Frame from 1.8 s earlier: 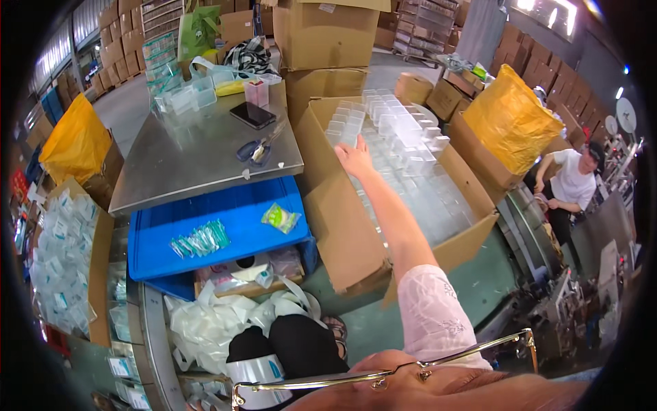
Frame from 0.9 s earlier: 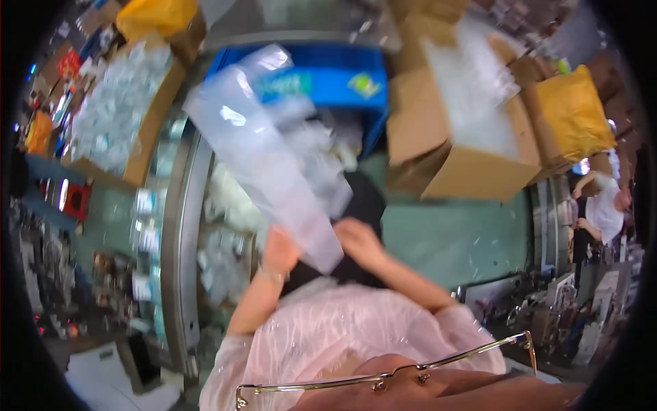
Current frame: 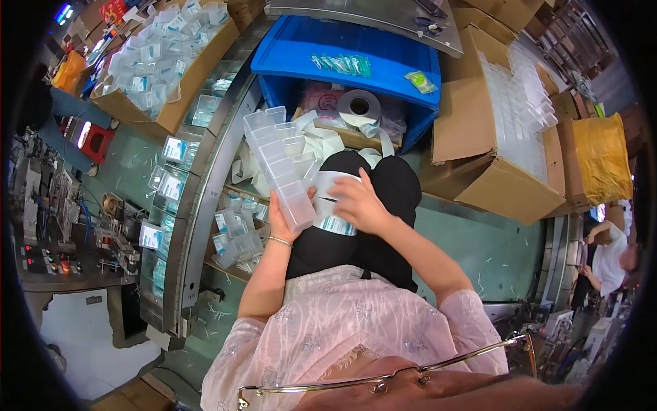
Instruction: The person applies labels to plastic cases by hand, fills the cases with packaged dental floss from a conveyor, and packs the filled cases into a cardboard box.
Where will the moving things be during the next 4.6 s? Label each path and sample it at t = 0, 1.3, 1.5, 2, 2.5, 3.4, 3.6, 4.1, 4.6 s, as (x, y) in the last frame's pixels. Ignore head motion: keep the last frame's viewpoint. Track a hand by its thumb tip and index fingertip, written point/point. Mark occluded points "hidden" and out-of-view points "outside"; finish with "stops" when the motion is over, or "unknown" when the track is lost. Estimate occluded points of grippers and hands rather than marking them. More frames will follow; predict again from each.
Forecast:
stack of clear plastic cases: (279, 167) (340, 139) (338, 137) (286, 135) (294, 147) (299, 143) (299, 143) (299, 141) (317, 129)
white and teal front label: (335, 224) (351, 200) (349, 200) (304, 194) (293, 185) hidden hidden hidden (342, 205)
white and teal back label: hidden hidden hidden hidden (346, 193) (336, 208) (335, 207) (332, 204) hidden
left hand: (270, 189)/(301, 181) (325, 165)/(330, 163) (323, 169)/(325, 165) (279, 160)/(305, 154) (281, 160)/(305, 152) (298, 164)/(336, 158) (301, 163)/(331, 155) (306, 163)/(331, 154) (329, 174)/(319, 151)
right hand: (341, 216)/(341, 213) (345, 200)/(362, 187) (343, 204)/(357, 191) (349, 195)/(343, 179) (349, 186)/(339, 179) (340, 197)/(348, 187) (335, 200)/(346, 188) (333, 204)/(344, 186) (344, 216)/(366, 178)

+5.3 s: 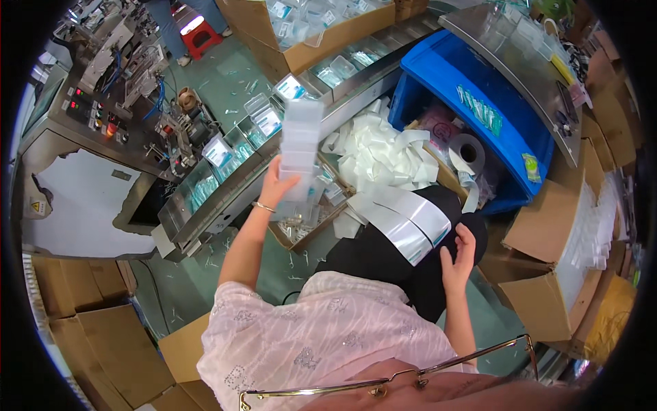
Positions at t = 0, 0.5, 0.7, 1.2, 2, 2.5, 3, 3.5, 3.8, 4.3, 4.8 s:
stack of clear plastic cases: (300, 149) (379, 180) (395, 171) (388, 164) (479, 200) (478, 198) (420, 163) (403, 167) (406, 166) (423, 175) (422, 177)
white and teal front label: hidden (401, 246) (401, 246) (392, 227) (451, 245) (448, 242) (394, 201) (380, 191) (382, 193) hidden hidden
white and teal back label: hidden hidden hidden hidden hidden hidden hidden (429, 223) (436, 224) (438, 249) (426, 239)
left hand: (300, 177)/(289, 156) (361, 189)/(386, 188) (371, 186)/(392, 184) (366, 170)/(389, 166) (464, 200)/(466, 202) (459, 202)/(461, 201) (400, 161)/(422, 165) (386, 164)/(411, 167) (390, 165)/(413, 168) (431, 192)/(453, 195) (434, 197)/(452, 204)
right hand: (445, 251)/(460, 229) (414, 234)/(410, 224) (424, 237)/(416, 229) (404, 256)/(405, 255) (457, 242)/(478, 246) (453, 241)/(473, 245) (432, 227)/(436, 212) (432, 215)/(428, 206) (452, 238)/(452, 235) (453, 236)/(462, 233) (432, 232)/(445, 228)

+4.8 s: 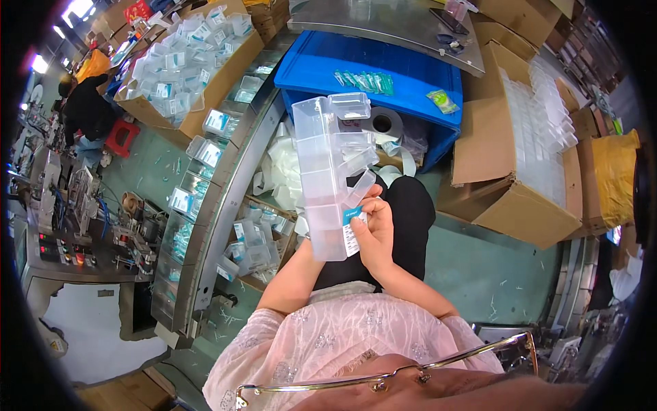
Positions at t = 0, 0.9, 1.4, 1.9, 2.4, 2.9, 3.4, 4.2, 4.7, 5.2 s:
stack of clear plastic cases: (322, 178) (331, 174) (179, 197) (293, 193) (312, 199) (336, 172) (359, 179) (361, 176) (340, 177) (322, 177)
white and teal front label: hidden hidden hidden (356, 239) (356, 239) (373, 235) (369, 218) (368, 215) (354, 211) (315, 201)
left hand: (340, 189)/(368, 184) (315, 188)/(325, 171) (187, 218)/(182, 216) (280, 214)/(301, 196) (296, 208)/(317, 196) (324, 182)/(334, 173) (343, 185)/(352, 183) (344, 186)/(345, 182) (322, 184)/(338, 176) (303, 179)/(326, 170)
right hand: (354, 221)/(366, 211) (367, 245)/(380, 200) (384, 236)/(383, 213) (359, 229)/(349, 220) (371, 237)/(370, 236) (394, 226)/(403, 214) (368, 215)/(381, 209) (363, 215)/(379, 205) (402, 208)/(409, 197) (370, 201)/(360, 193)

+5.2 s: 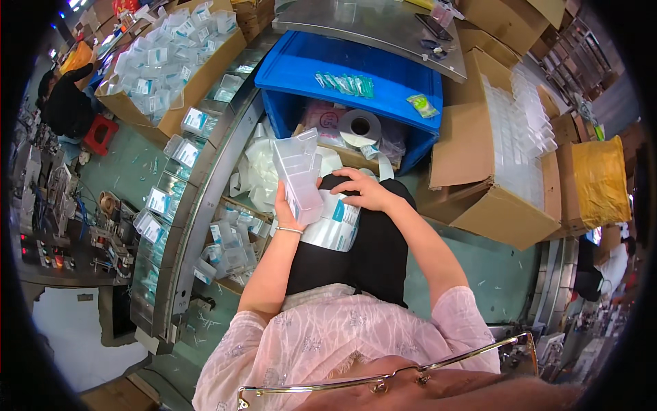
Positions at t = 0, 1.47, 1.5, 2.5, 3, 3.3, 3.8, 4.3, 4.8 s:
stack of clear plastic cases: (299, 179) hidden hidden (292, 209) (214, 200) (297, 205) (283, 208) (334, 190) (340, 196)
white and teal back label: (345, 211) (316, 231) (317, 230) hidden hidden hidden hidden hidden hidden
white and teal front label: hidden hidden hidden hidden hidden (337, 234) (336, 244) (354, 233) (348, 222)
right hand: (347, 203)/(337, 194) (314, 224)/(325, 214) (314, 224)/(325, 214) (340, 236)/(349, 196) (364, 223)/(359, 213) (343, 225)/(334, 215) (352, 252)/(353, 251) (369, 219)/(378, 207) (343, 217)/(362, 205)

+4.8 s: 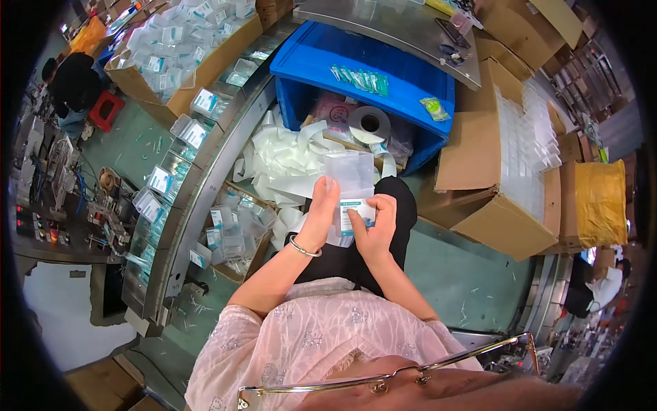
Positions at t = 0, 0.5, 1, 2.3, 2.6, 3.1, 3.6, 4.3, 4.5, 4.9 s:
stack of clear plastic cases: (350, 190) (338, 189) (309, 177) (302, 201) (304, 204) (313, 191) (334, 186) (226, 206) (292, 206) (288, 203)
white and teal front label: (356, 217) (342, 211) (299, 189) hidden hidden (304, 212) (335, 220) hidden hidden hidden
white and teal back label: hidden hidden (347, 209) (332, 223) (332, 222) hidden hidden hidden hidden hidden
left hand: (334, 183)/(337, 178) (314, 182)/(324, 175) (287, 169)/(313, 163) (313, 180)/(329, 168) (312, 178)/(332, 169) (283, 174)/(311, 161) (316, 182)/(306, 159) (223, 207)/(217, 200) (264, 206)/(285, 191) (268, 205)/(286, 191)
right hand: (351, 211)/(372, 201) (387, 197)/(402, 186) (349, 205)/(340, 193) (333, 214)/(345, 204) (329, 219)/(342, 207) (344, 239)/(345, 200) (339, 230)/(350, 190) (366, 235)/(358, 226) (343, 227)/(332, 217) (330, 223)/(328, 222)

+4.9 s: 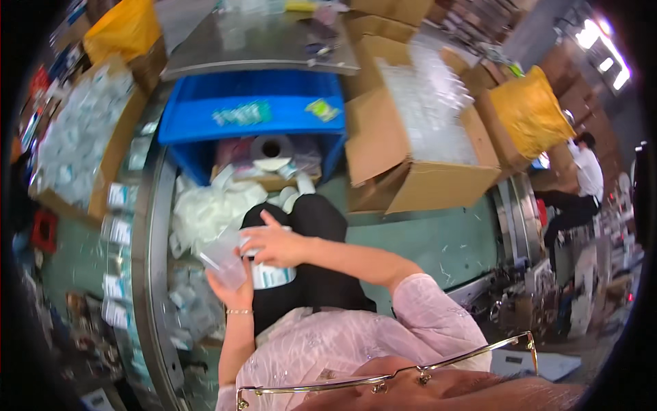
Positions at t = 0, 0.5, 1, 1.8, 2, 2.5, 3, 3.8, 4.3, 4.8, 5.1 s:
stack of clear plastic cases: (225, 260) (236, 251) (276, 241) (262, 240) (253, 236) (237, 233) (238, 234) (249, 245) (239, 267) (242, 270) (242, 273)
white and teal front label: (272, 275) (318, 284) (279, 254) (268, 249) (255, 241) (228, 240) (229, 241) (237, 258) hidden hidden hidden
white and teal back label: hidden hidden hidden hidden hidden (275, 242) (276, 241) (314, 259) (258, 262) stops
left hand: (208, 270)/(218, 249) (218, 252)/(216, 230) (246, 232)/(250, 221) (243, 235)/(241, 221) (224, 229)/(227, 217) (209, 233)/(229, 216) (208, 233)/(229, 216) (217, 232)/(230, 214) (206, 244)/(230, 217) (207, 246)/(234, 218) (206, 246)/(245, 219)
right hand: (268, 264)/(265, 264) (333, 265)/(331, 267) (276, 248)/(290, 234) (286, 245)/(292, 226) (277, 309)/(263, 294) (272, 235)/(261, 230) (268, 231)/(262, 229) (318, 238)/(320, 222) (255, 255)/(262, 241) (253, 261)/(260, 244) (256, 264)/(260, 247)

